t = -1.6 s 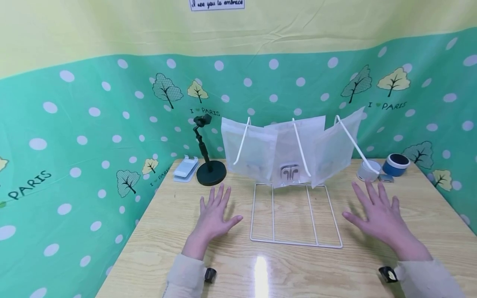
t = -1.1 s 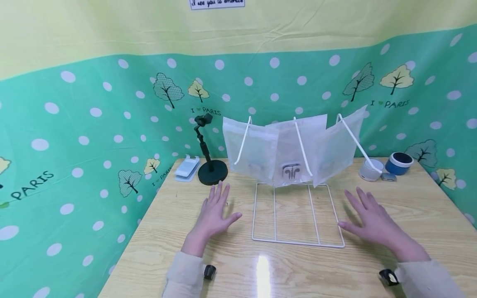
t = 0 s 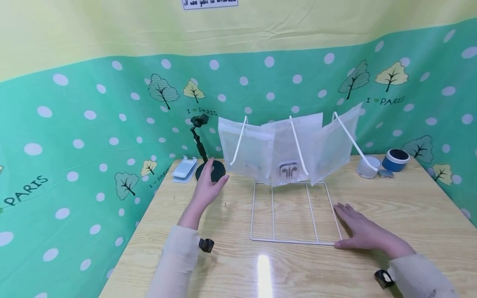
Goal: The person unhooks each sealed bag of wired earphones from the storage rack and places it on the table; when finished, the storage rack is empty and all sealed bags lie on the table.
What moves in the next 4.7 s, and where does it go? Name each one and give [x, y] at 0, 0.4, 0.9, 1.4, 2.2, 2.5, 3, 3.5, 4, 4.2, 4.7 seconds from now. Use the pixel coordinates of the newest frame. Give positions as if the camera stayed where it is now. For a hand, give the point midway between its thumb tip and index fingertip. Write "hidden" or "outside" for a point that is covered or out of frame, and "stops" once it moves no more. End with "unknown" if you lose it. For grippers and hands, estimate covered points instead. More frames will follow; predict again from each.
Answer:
sealed bag of white earphones: [247, 151] [247, 151] [247, 152] [248, 152] [246, 152] [244, 151] [243, 149] [245, 155] [245, 162] [244, 168] [239, 177]
left hand: [216, 166] [219, 153] [223, 151] [227, 160] [230, 166] [227, 168] [224, 165] [225, 167] [222, 174] [220, 178] [212, 185]

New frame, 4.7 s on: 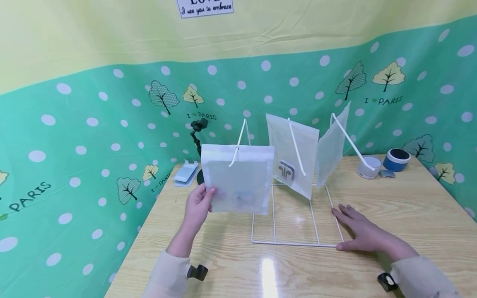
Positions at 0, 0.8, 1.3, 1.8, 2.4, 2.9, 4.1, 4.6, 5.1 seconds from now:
sealed bag of white earphones: [238, 179] [222, 191] [181, 187] [191, 193] [216, 209] [225, 216] [225, 212] stops
left hand: [212, 188] [195, 202] [165, 203] [171, 206] [194, 211] [201, 214] [223, 198] [260, 175] [267, 158]

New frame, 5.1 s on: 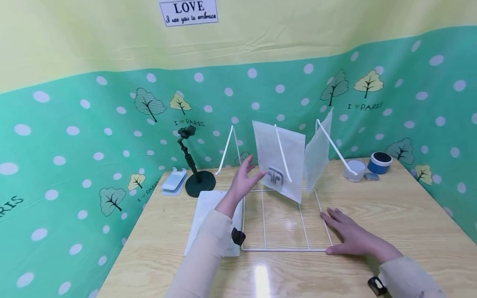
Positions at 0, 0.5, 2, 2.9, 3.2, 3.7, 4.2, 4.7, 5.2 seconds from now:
sealed bag of black earphones: [280, 161] [281, 160] [279, 156] [279, 158] [279, 157] [277, 161] [278, 174] [279, 183] [281, 193]
left hand: [255, 163] [257, 158] [254, 170] [257, 169] [259, 170] [254, 172] [252, 176] [250, 185] [250, 196]

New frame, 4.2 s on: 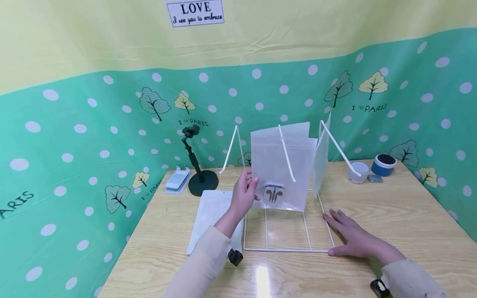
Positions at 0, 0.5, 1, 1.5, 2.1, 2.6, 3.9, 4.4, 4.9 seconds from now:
sealed bag of black earphones: [282, 174] [283, 183] [284, 193] [285, 205] [285, 218] [263, 224] [147, 209] [154, 221] [164, 226]
left hand: [255, 176] [253, 185] [254, 195] [254, 208] [248, 223] [220, 225] [120, 216] [125, 222] [138, 224]

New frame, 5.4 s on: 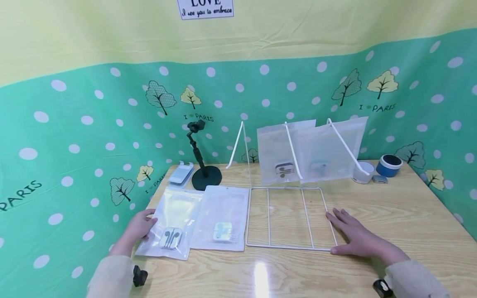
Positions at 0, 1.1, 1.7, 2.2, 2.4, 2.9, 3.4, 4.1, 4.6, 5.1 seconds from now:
left hand: [149, 218] [199, 213] [249, 227] [253, 231] [252, 230] [252, 228] [253, 233] unknown

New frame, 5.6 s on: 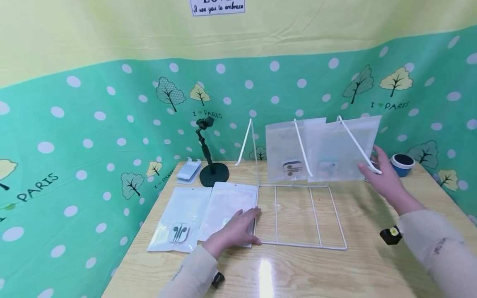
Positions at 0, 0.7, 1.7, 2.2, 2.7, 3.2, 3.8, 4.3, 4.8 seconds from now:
sealed bag of blue earphones: [341, 150] [341, 154] [351, 165] [357, 176] [363, 185] [373, 203] [394, 213] hidden hidden
right hand: [368, 153] [368, 152] [380, 165] [388, 174] [393, 183] [401, 194] [421, 201] unknown

